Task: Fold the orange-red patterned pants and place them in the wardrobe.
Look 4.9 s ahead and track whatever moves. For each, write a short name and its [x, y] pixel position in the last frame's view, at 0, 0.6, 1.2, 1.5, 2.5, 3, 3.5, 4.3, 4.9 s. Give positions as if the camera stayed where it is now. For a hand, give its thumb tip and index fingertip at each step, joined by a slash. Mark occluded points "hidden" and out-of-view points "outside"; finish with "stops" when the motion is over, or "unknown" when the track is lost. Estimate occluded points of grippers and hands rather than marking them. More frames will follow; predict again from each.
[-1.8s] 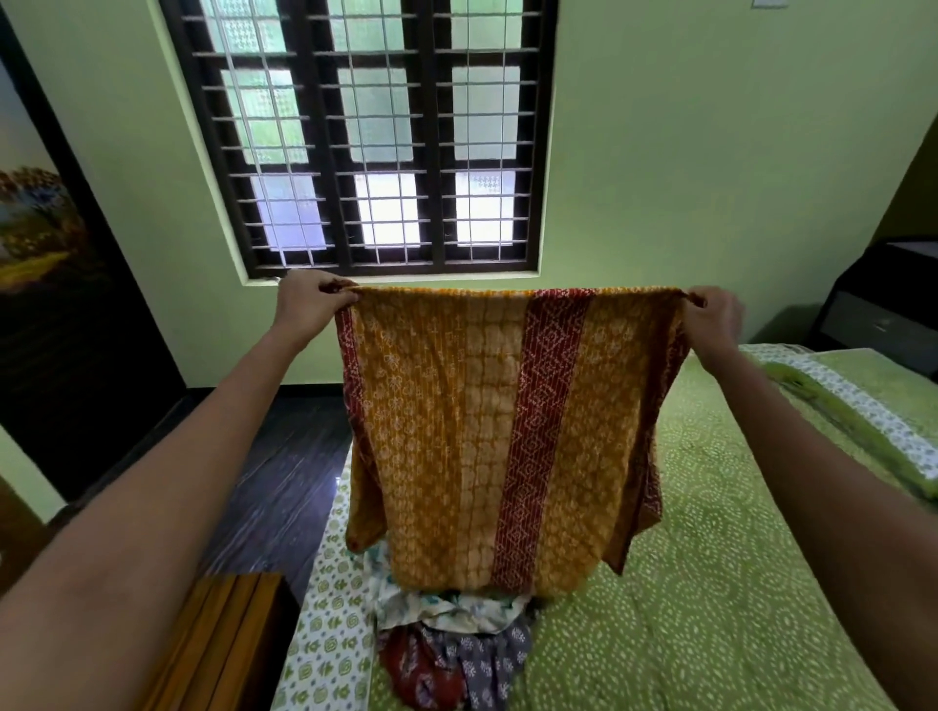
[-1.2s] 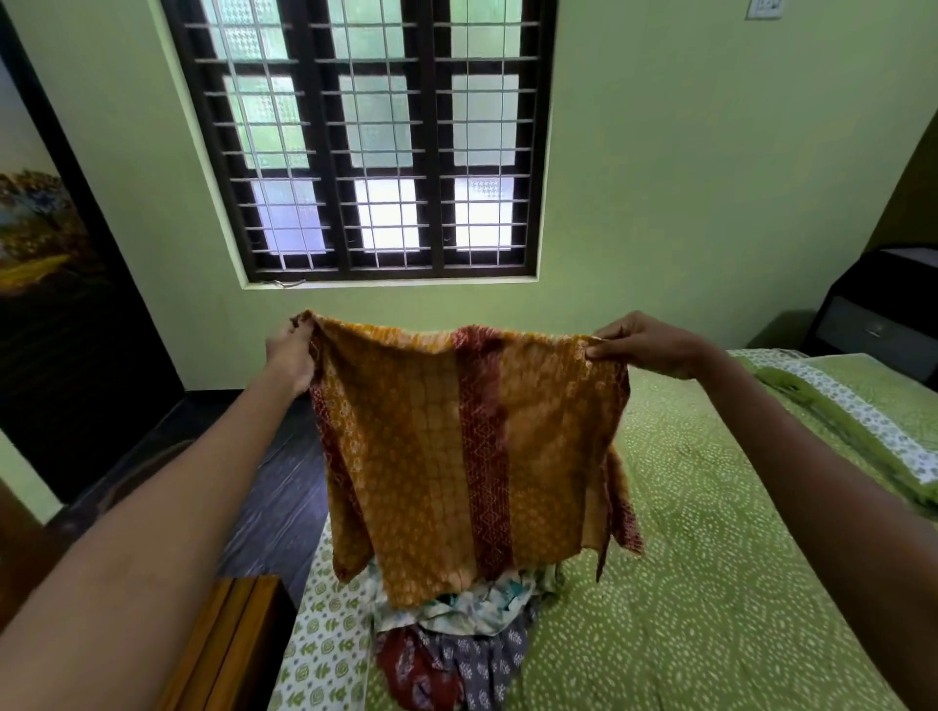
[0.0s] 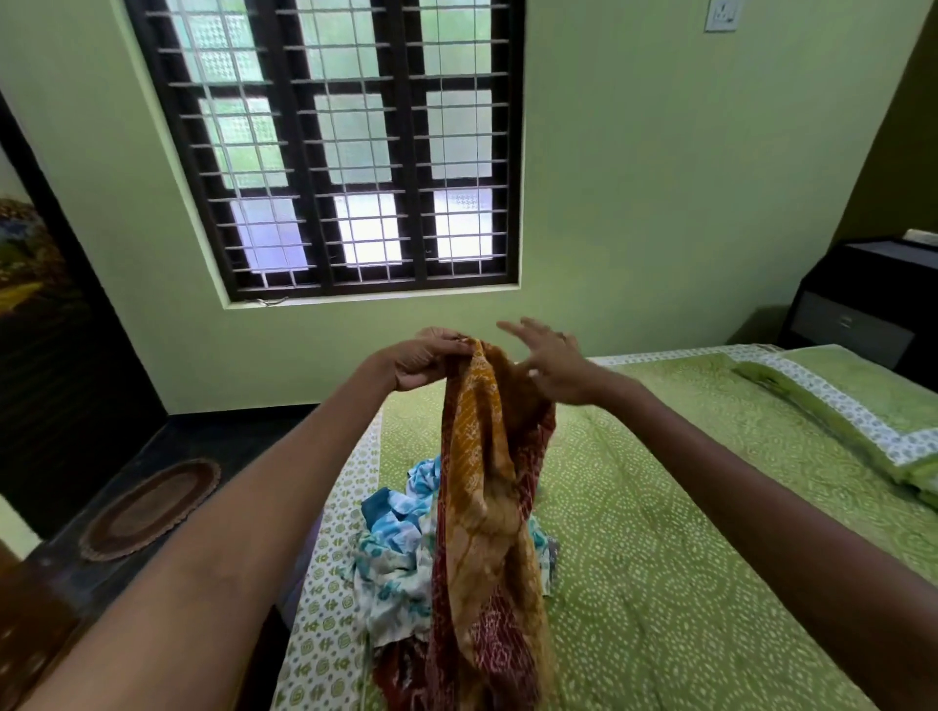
orange-red patterned garment: [488, 513] [483, 469] [452, 478] [467, 482] [631, 483] [790, 480] [920, 395] [840, 632] [809, 674]
left hand: [480, 352]/[489, 354] [425, 336]/[426, 326] [427, 330]/[428, 316] [418, 347]/[420, 334] [580, 328]/[579, 317] [732, 338]/[724, 325] [854, 298]/[849, 296] [761, 708]/outside outside/[785, 704]
right hand: [521, 374]/[496, 363] [552, 383]/[574, 375] [522, 412]/[520, 414] [549, 395]/[559, 393] [773, 345]/[786, 366] outside outside outside outside

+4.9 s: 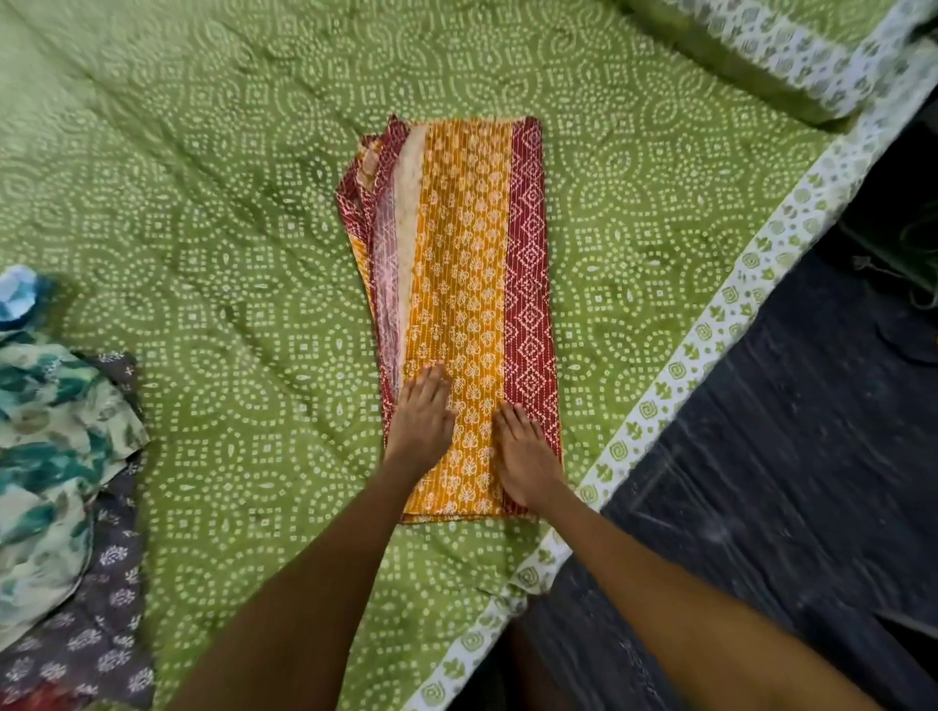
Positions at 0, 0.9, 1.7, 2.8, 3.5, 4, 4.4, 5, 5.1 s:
orange-red patterned garment: [462, 315] [459, 316] [449, 341] [465, 318] [458, 315] [454, 323] [450, 328] [444, 325] [443, 325]
left hand: [457, 403]/[447, 365] [472, 409]/[443, 364] [435, 411]/[405, 358] [437, 225]/[429, 231] [373, 177]/[372, 151] [369, 181]/[355, 154] [368, 187]/[362, 168] [361, 183]/[346, 174] [362, 188]/[353, 197]
right hand: [495, 442]/[499, 400] [464, 248]/[500, 218] [481, 398]/[526, 378] [431, 317]/[435, 320] [393, 321]/[398, 317] [381, 333]/[397, 324] [400, 338]/[403, 343] [386, 336]/[394, 337] [393, 333]/[398, 337]

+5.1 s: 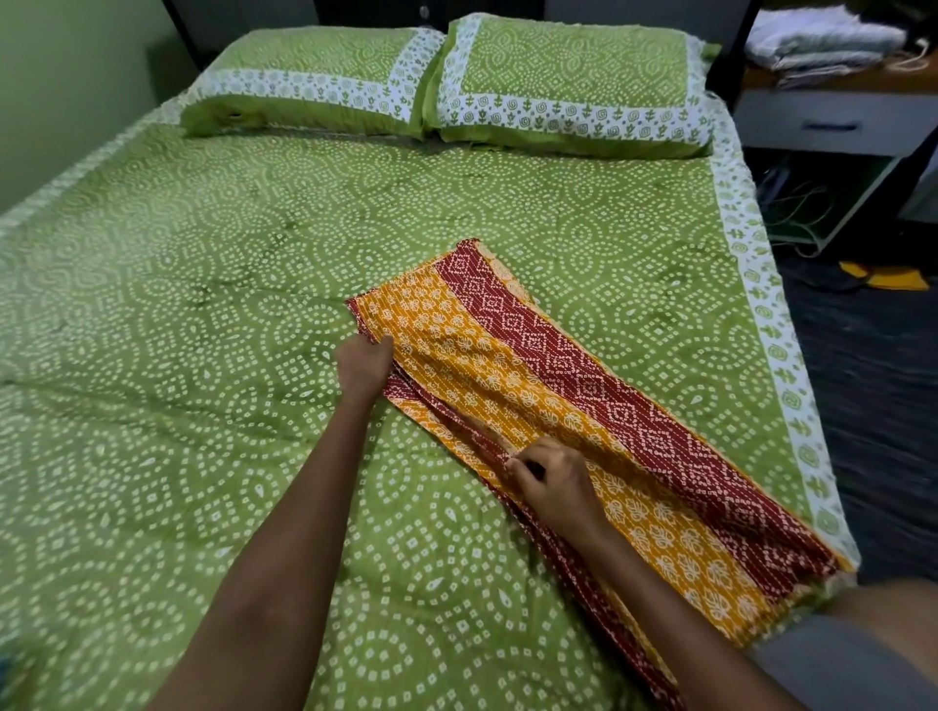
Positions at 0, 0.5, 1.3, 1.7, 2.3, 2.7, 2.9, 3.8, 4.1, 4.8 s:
orange-red patterned garment: [550, 425] [552, 430] [565, 417] [578, 380] [559, 411] [575, 423] [578, 434] [618, 466] [610, 462] [581, 441]
left hand: [386, 339]/[378, 354] [413, 351]/[393, 359] [453, 299]/[448, 292] [513, 209]/[524, 176] [461, 325]/[445, 303] [562, 437]/[555, 412] [604, 520]/[598, 479] [685, 668]/[677, 638] [703, 692]/[702, 671] [570, 563]/[553, 537]
right hand: [512, 458]/[515, 462] [507, 472]/[507, 475] [553, 450]/[547, 444] [673, 373]/[670, 359] [591, 496]/[577, 454] [663, 513]/[641, 494] [758, 541]/[717, 528] [827, 552]/[823, 567] [821, 548]/[806, 548] [615, 520]/[620, 538]

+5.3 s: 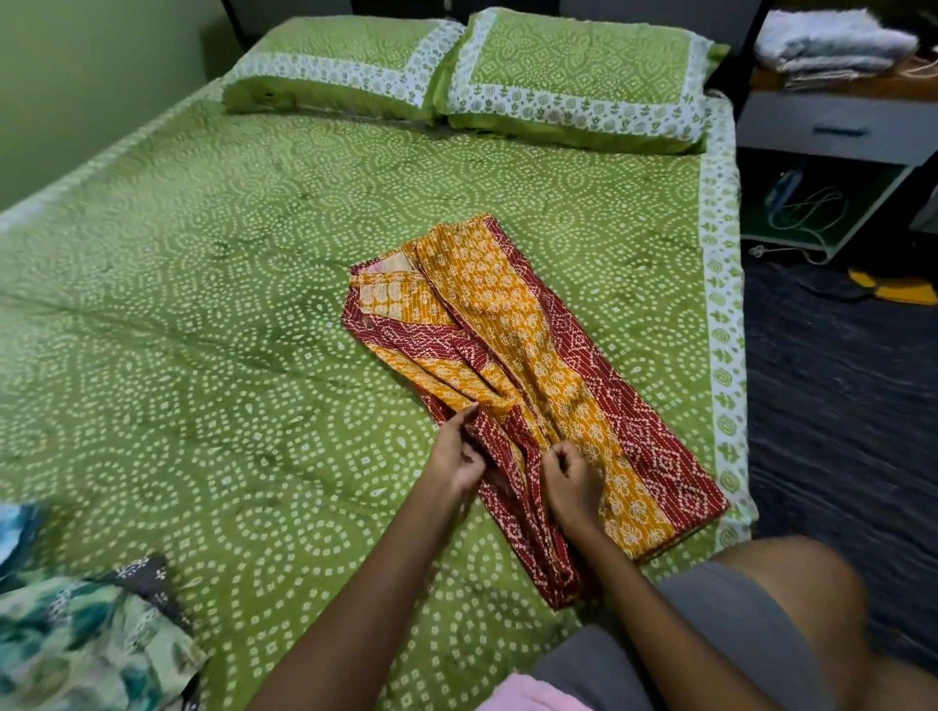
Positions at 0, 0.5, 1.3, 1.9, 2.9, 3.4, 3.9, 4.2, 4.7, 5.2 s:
orange-red patterned garment: [516, 384] [514, 382] [512, 389] [516, 383] [507, 392] [506, 393] [503, 389] [505, 388] [500, 392] [496, 384]
left hand: [479, 404]/[481, 409] [337, 359]/[345, 370] [475, 432]/[484, 444] [422, 339]/[438, 347] [253, 385]/[252, 394] [234, 450]/[236, 479] [234, 411]/[222, 430] [239, 446]/[182, 460] [227, 460]/[186, 465] [451, 358]/[440, 348]
right hand: [551, 454]/[546, 467] [547, 456]/[544, 466] [555, 454]/[546, 465] [551, 454]/[543, 465] [545, 457]/[542, 470] [543, 458]/[541, 467] [539, 455]/[538, 463] [517, 470]/[527, 465] [521, 483]/[528, 454] [507, 423]/[524, 395]

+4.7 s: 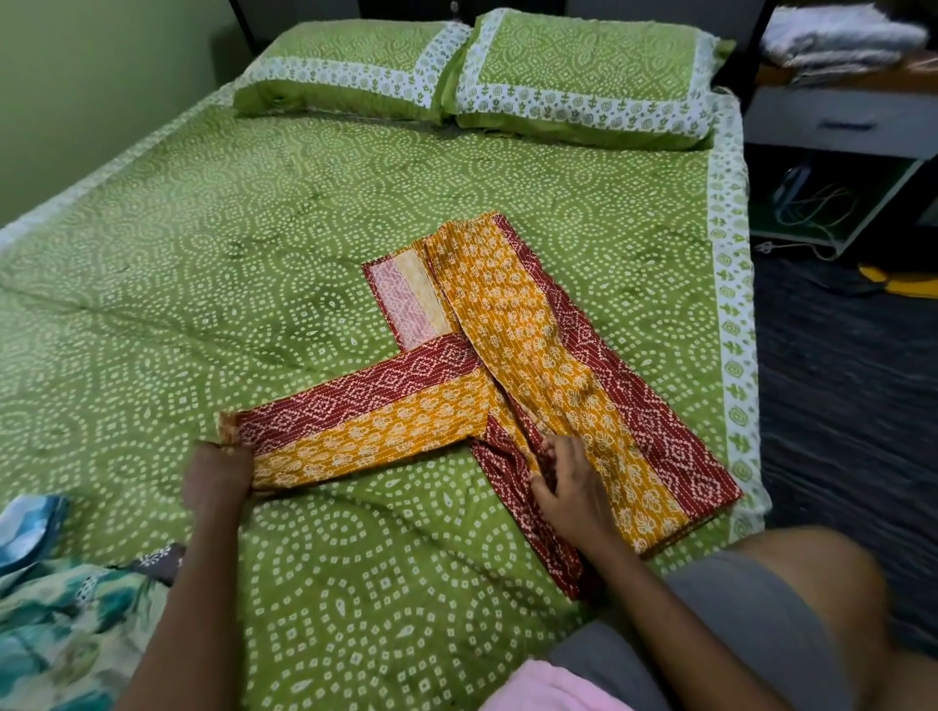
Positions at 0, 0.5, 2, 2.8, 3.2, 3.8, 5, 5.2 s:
orange-red patterned garment: [513, 384] [508, 377] [505, 375] [489, 378] [486, 384] [482, 380] [498, 388] [504, 393]
left hand: [245, 452]/[205, 457] [464, 352]/[452, 342] [421, 286]/[412, 294] [379, 292]/[377, 278] [406, 267]/[391, 298] [431, 242]/[446, 244] [587, 607]/[590, 530] [576, 620]/[593, 549]
right hand: [535, 474]/[541, 445] [520, 415]/[536, 388] [496, 466]/[508, 448] [503, 468]/[500, 465] [522, 449]/[541, 423] [582, 434]/[585, 426] [706, 491]/[681, 443] [704, 475]/[686, 450]

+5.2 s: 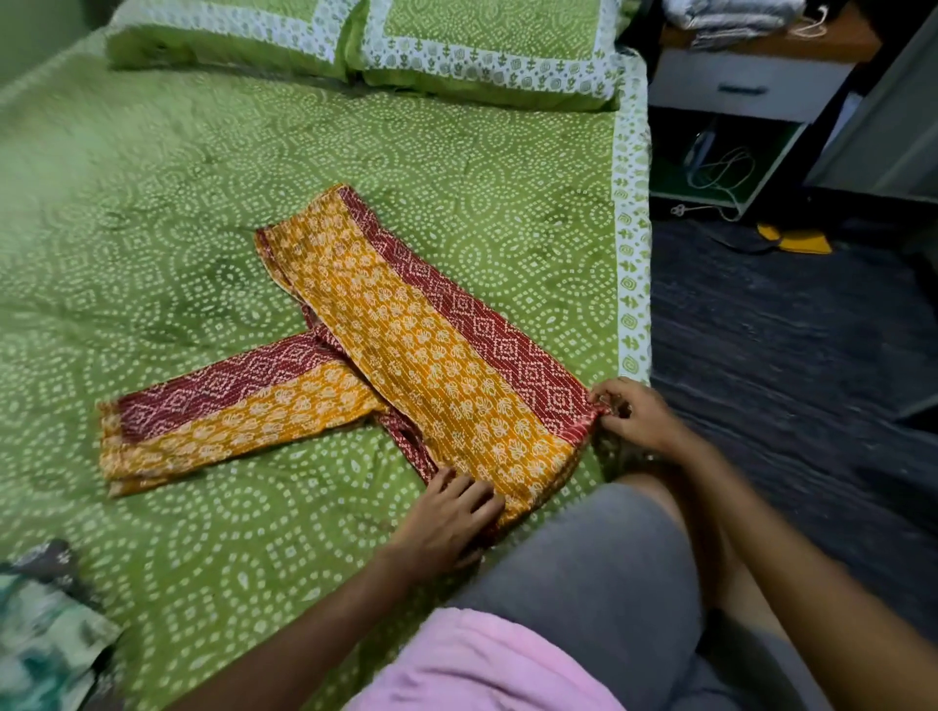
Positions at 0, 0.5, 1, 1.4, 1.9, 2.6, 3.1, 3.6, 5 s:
orange-red patterned garment: [410, 359] [429, 364] [413, 356] [402, 353] [400, 349] [388, 353] [398, 360] [406, 364] [402, 355]
left hand: [485, 568]/[499, 500] [526, 471]/[529, 470] [493, 421]/[411, 384] [390, 321]/[337, 309] [390, 331]/[337, 320] [392, 329]/[350, 310] [391, 328]/[349, 307] [397, 332]/[357, 309] [217, 317]/[212, 317]
right hand: [601, 422]/[585, 401] [612, 404]/[601, 403] [472, 364]/[486, 325] [406, 343]/[402, 314] [373, 269]/[371, 243] [317, 237]/[327, 207] [357, 284]/[351, 254] [428, 416]/[421, 380] [339, 447]/[371, 381]

